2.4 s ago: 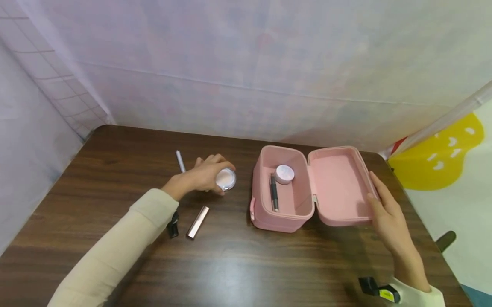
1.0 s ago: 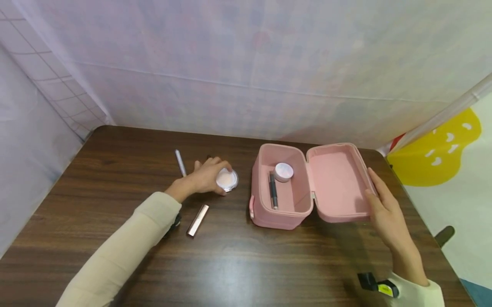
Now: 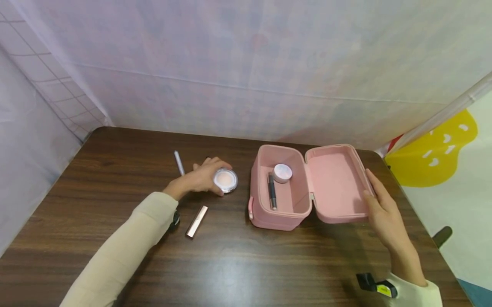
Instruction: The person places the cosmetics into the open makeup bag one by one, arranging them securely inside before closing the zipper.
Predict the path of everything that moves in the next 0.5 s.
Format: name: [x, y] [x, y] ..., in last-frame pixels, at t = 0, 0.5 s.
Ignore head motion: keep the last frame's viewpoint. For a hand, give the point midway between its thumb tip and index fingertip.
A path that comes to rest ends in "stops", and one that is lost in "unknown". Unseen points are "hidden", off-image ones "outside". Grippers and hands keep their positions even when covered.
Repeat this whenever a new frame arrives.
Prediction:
round silver powder compact: [225, 180] [232, 167]
left hand: [236, 181] [242, 169]

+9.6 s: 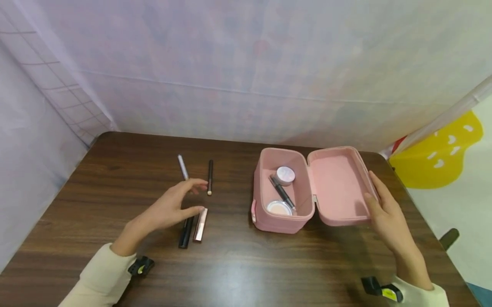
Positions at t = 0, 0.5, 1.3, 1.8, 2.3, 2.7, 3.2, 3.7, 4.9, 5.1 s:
thick black cosmetic tube: [186, 230] [186, 230] [187, 228] [188, 227] [185, 228] [184, 227] [186, 227] [185, 227] [188, 221] [193, 218]
left hand: [214, 195] [204, 197] [199, 223] [197, 226] [194, 221] [194, 219] [192, 218] [190, 217] [191, 212] [193, 209]

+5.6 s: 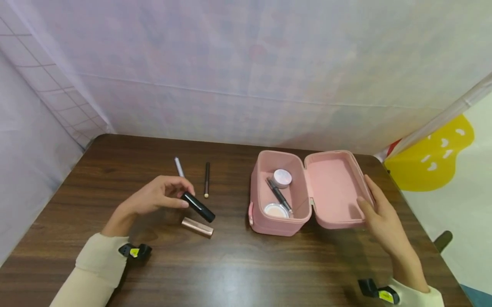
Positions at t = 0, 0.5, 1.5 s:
thick black cosmetic tube: [198, 206] [218, 190] [259, 171]
left hand: [199, 199] [218, 183] [258, 166]

